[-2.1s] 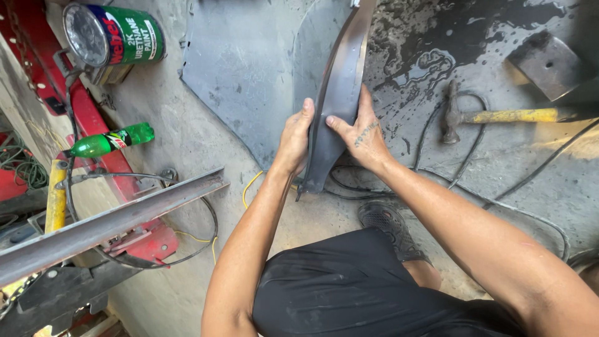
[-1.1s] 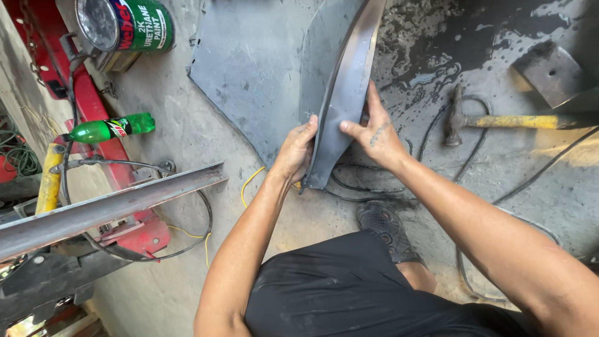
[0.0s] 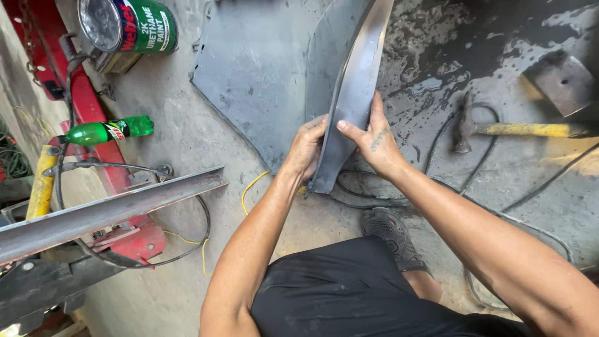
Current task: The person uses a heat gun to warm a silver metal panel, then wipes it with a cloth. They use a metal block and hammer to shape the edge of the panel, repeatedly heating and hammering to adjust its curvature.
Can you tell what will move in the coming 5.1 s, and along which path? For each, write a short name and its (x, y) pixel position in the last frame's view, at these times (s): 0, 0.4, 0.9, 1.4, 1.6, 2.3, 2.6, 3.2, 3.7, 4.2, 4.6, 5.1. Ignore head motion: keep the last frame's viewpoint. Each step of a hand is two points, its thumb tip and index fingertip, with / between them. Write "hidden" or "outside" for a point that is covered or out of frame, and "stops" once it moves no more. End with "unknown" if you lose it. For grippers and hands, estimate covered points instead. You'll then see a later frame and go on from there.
silver-gray curved panel: (304, 77) (305, 79) (307, 76) (304, 73) (302, 72) (302, 68) (304, 66) (300, 62) (300, 60) (290, 65) (299, 70) (287, 65)
left hand: (327, 117)/(344, 118) (333, 115)/(350, 122) (319, 100)/(342, 106) (330, 95)/(334, 91) (329, 91)/(339, 85) (333, 75)/(342, 69) (337, 70)/(349, 72) (356, 28)/(349, 58) (358, 54)/(366, 36) (349, 42)/(347, 32) (336, 124)/(341, 93) (339, 104)/(337, 67)
right hand: (337, 124)/(369, 86) (334, 120)/(379, 84) (356, 113)/(370, 85) (348, 113)/(360, 73) (338, 125)/(369, 70) (346, 103)/(372, 68) (358, 94)/(371, 67) (371, 64)/(366, 55) (373, 45)/(368, 38) (371, 59)/(366, 44) (362, 88)/(368, 60) (359, 84)/(370, 43)

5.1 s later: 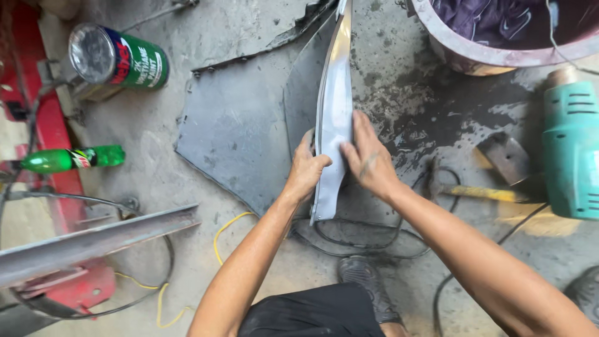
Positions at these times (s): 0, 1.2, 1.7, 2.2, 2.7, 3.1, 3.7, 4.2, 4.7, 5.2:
silver-gray curved panel: (281, 122) (293, 122) (287, 118) (285, 133) (288, 130) (286, 129) (266, 133) (203, 164) (460, 131) (339, 75)
left hand: (326, 159)/(325, 127) (342, 153)/(355, 150) (305, 221)/(322, 240) (343, 121)/(340, 131) (344, 122)/(350, 132) (268, 207)/(288, 223) (256, 221)/(246, 206) (249, 291)/(195, 283) (345, 284)/(282, 219) (339, 262)/(285, 215)
right hand: (344, 144)/(355, 112) (358, 130)/(362, 101) (352, 151)/(363, 112) (362, 140)/(365, 119) (357, 138)/(360, 124) (320, 169)/(363, 124) (340, 155)/(361, 113) (324, 158)/(313, 132) (349, 131)/(340, 119) (333, 115)/(322, 114)

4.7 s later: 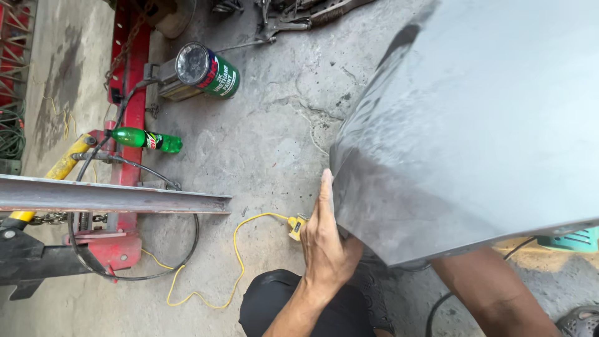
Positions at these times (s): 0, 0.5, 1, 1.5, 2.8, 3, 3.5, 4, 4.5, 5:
silver-gray curved panel: (449, 150) (372, 101) (381, 109) (342, 113) (271, 149) (262, 148) (291, 143) (309, 152) (325, 145) (330, 136)
left hand: (352, 228)/(321, 171) (351, 211)/(322, 173) (353, 215)/(302, 173) (333, 216)/(289, 172) (221, 233)/(225, 231) (223, 227)/(231, 219) (268, 227)/(276, 225) (302, 225)/(307, 223) (334, 220)/(353, 223) (346, 154)/(349, 162)
right hand: (373, 147)/(367, 138) (363, 133)/(355, 133) (353, 129)/(352, 119) (358, 130)/(356, 120) (327, 137)/(330, 115) (309, 161)/(307, 140) (351, 129)/(359, 111) (363, 139)/(370, 128) (372, 147)/(390, 116) (374, 165)/(385, 144)

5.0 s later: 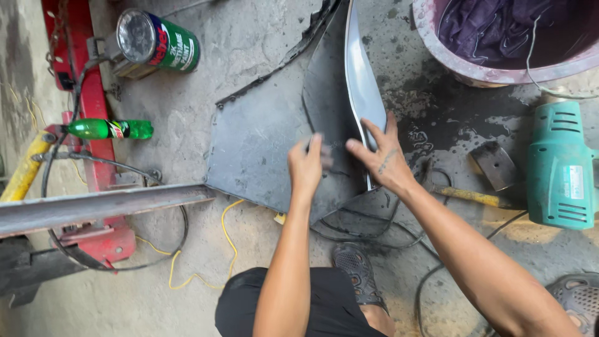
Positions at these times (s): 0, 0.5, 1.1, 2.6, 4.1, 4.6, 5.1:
silver-gray curved panel: (299, 117) (307, 121) (306, 108) (311, 111) (316, 111) (307, 114) (298, 131)
left hand: (320, 136)/(325, 143) (351, 97)/(362, 103) (354, 90)/(346, 72) (344, 105)/(349, 101) (351, 168)/(352, 160) (333, 165)/(328, 151) (314, 193)/(317, 182)
right hand: (351, 147)/(363, 119) (360, 167)/(359, 127) (360, 168)/(357, 128) (348, 188)/(364, 142) (349, 192)/(353, 165) (337, 155)/(363, 119) (339, 104)/(331, 106)

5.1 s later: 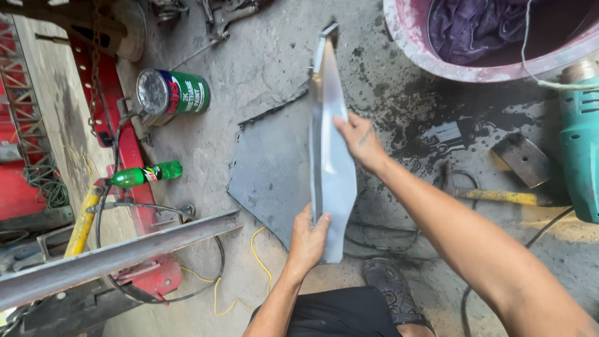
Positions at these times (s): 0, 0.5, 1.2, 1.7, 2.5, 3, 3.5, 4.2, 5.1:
silver-gray curved panel: (301, 154) (306, 160) (306, 162) (306, 169) (297, 169) stops
teal heat gun: (582, 145) (582, 145) (582, 145) (533, 153) (393, 114) (396, 112) (385, 113) (382, 115) (405, 104)
left hand: (327, 216)/(329, 202) (336, 178)/(332, 167) (341, 174)/(339, 160) (345, 168)/(340, 153) (341, 167)/(332, 159) (342, 170)/(330, 154) (341, 179)/(337, 161) (342, 182)/(338, 170) (352, 218)/(348, 202)
right hand: (337, 121)/(332, 122) (480, 153)/(485, 154) outside outside (450, 140)/(430, 122) (452, 138)/(432, 119) (439, 141)/(420, 120) (437, 141)/(420, 125) (458, 134)/(437, 113)

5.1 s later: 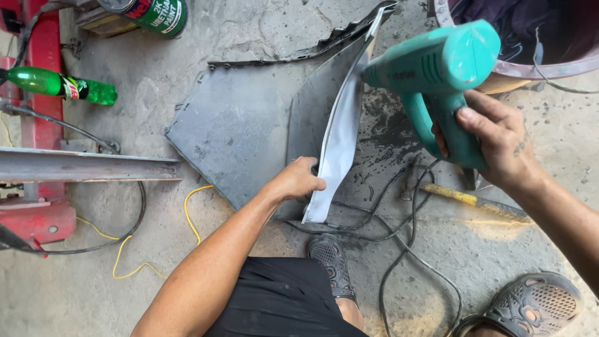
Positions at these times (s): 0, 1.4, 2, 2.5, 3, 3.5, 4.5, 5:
teal heat gun: (435, 70) (428, 94) (421, 85) (413, 112) (425, 117) (425, 110) (418, 110) (425, 88)
left hand: (322, 184)/(319, 171) (316, 206)/(303, 197) (315, 206)/(304, 197) (312, 208)/(301, 199) stops
right hand: (462, 115)/(442, 97) (468, 135)/(446, 127) (459, 122)/(434, 115) (458, 144)/(436, 130) (474, 148)/(450, 139) (472, 145)/(449, 129) (463, 144)/(444, 130) (462, 127)/(443, 111)

